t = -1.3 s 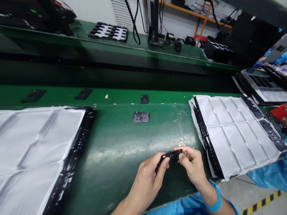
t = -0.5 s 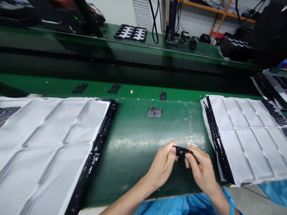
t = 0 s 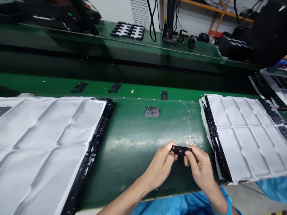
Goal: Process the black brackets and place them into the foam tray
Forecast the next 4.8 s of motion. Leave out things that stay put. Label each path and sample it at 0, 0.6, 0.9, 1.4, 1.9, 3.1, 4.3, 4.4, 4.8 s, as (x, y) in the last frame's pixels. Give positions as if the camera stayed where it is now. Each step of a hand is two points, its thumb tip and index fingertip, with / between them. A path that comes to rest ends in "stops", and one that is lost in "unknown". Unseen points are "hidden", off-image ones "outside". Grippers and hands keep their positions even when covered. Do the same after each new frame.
black bracket: (181, 150) (186, 145) (182, 147) (182, 149) (181, 150) (179, 153) (173, 157) stops
left hand: (174, 150)/(176, 160) (175, 152)/(177, 153) (176, 145)/(175, 154) (179, 151)/(176, 161) (176, 151)/(175, 163) (174, 156)/(171, 169) (166, 150)/(164, 165) (166, 150)/(164, 166) (169, 156)/(167, 172)
right hand: (187, 150)/(185, 163) (191, 148)/(185, 147) (188, 151)/(182, 148) (190, 148)/(185, 144) (188, 148)/(182, 146) (187, 149)/(181, 150) (180, 157)/(174, 154) (180, 157)/(175, 154) (181, 152)/(176, 150)

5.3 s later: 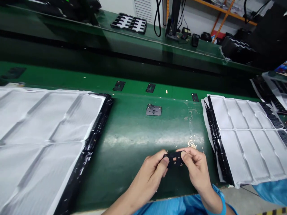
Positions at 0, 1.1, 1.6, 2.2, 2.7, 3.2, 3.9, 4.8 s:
black bracket: (174, 159) (154, 116) (154, 114) stops
black bracket: (119, 86) (119, 86) (127, 83) (156, 107) (187, 181) (189, 171) (196, 157) (192, 163)
left hand: (169, 155)/(164, 173) (149, 114)/(150, 117) (137, 91)/(132, 89) (159, 112)/(157, 116) (173, 154)/(167, 166) (175, 156)/(170, 167) (178, 149)/(178, 160) (175, 146)/(176, 160)
right hand: (181, 151)/(174, 154) (172, 154)/(170, 145) (172, 156)/(167, 153) (181, 149)/(176, 143) (184, 151)/(176, 151) (183, 148)/(176, 153) (198, 147)/(187, 145) (187, 153)/(183, 163)

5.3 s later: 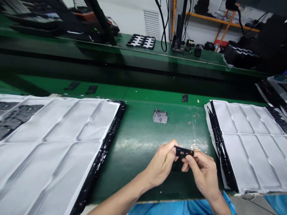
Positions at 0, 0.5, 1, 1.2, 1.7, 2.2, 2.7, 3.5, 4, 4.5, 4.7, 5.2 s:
black bracket: (184, 152) (184, 152) (182, 150) (182, 151) (185, 150) (184, 149) (185, 149) (184, 150) (188, 147) (186, 150) (184, 151) (185, 155)
left hand: (175, 146)/(176, 159) (175, 147)/(176, 160) (176, 143)/(175, 154) (174, 144)/(175, 155) (179, 145)/(177, 156) (176, 152)/(177, 159) (181, 147)/(185, 147) (181, 146)/(183, 149) (179, 149)/(184, 145) (181, 145)/(184, 145) (179, 144)/(183, 146) (179, 149)/(182, 152)
right hand: (187, 155)/(182, 163) (187, 153)/(183, 161) (186, 153)/(181, 162) (186, 153)/(181, 160) (187, 150)/(183, 157) (188, 151)/(184, 158) (187, 151)/(184, 159) (187, 152)/(183, 159) (191, 149)/(187, 157) (188, 152)/(185, 162) (186, 154)/(183, 163) (191, 151)/(186, 154)

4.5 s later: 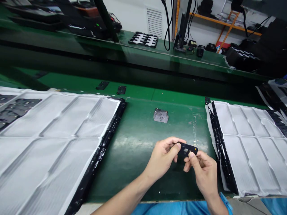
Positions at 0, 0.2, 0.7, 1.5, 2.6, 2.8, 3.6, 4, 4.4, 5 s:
black bracket: (187, 150) (185, 151) (186, 155) (183, 155) (178, 160) (175, 159) (168, 153) (166, 148) (165, 147) (159, 119)
left hand: (182, 145)/(185, 145) (180, 144)/(184, 146) (180, 149)/(182, 152) (178, 150)/(181, 153) (175, 154)/(176, 159) (172, 151)/(172, 158) (165, 151)/(163, 156) (162, 147)/(162, 150) (160, 147)/(159, 150) (156, 119)/(157, 117)
right hand: (189, 152)/(185, 162) (187, 154)/(183, 164) (192, 151)/(186, 154) (190, 153)/(184, 156) (186, 152)/(181, 157) (183, 154)/(178, 156) (176, 148)/(172, 154) (173, 142)/(171, 152) (172, 140)/(171, 151) (170, 146)/(168, 147)

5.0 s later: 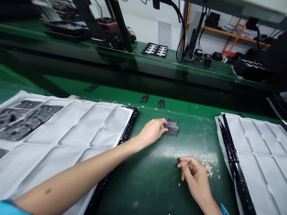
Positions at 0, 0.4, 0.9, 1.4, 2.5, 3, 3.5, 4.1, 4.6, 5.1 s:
black bracket: (145, 99) (147, 98) (177, 108) hidden (244, 192) (247, 183) (272, 197) (262, 202) (263, 204) (261, 199)
left hand: (167, 130)/(168, 128) (152, 102)/(146, 101) (171, 113)/(171, 113) (202, 171)/(199, 181) (198, 175)/(193, 186) (199, 173)/(195, 183) (197, 174)/(192, 180) (198, 164)/(196, 180) (198, 164)/(198, 178) (201, 166)/(200, 179)
right hand: (183, 161)/(179, 161) (184, 167)/(179, 168) (191, 167)/(186, 165) (208, 167)/(197, 167) (206, 170)/(197, 174) (206, 166)/(197, 171) (208, 174)/(201, 168) (209, 173)/(201, 177) (209, 174)/(200, 176) (210, 172)/(202, 174)

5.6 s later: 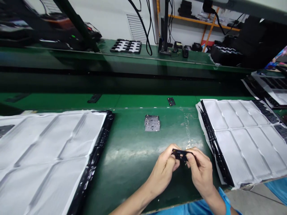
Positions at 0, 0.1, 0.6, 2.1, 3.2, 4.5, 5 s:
black bracket: (181, 155) (183, 154) (183, 153) (180, 157) (175, 159) (170, 160) (151, 130)
left hand: (177, 154)/(180, 161) (177, 157)/(179, 163) (178, 149)/(178, 158) (176, 151)/(178, 159) (172, 152)/(175, 159) (165, 157)/(167, 164) (146, 128)/(147, 128)
right hand: (189, 153)/(181, 157) (191, 152)/(183, 155) (189, 152)/(184, 150) (186, 151)/(182, 157) (183, 161)/(176, 158) (176, 151)/(172, 157) (171, 155)/(169, 150)

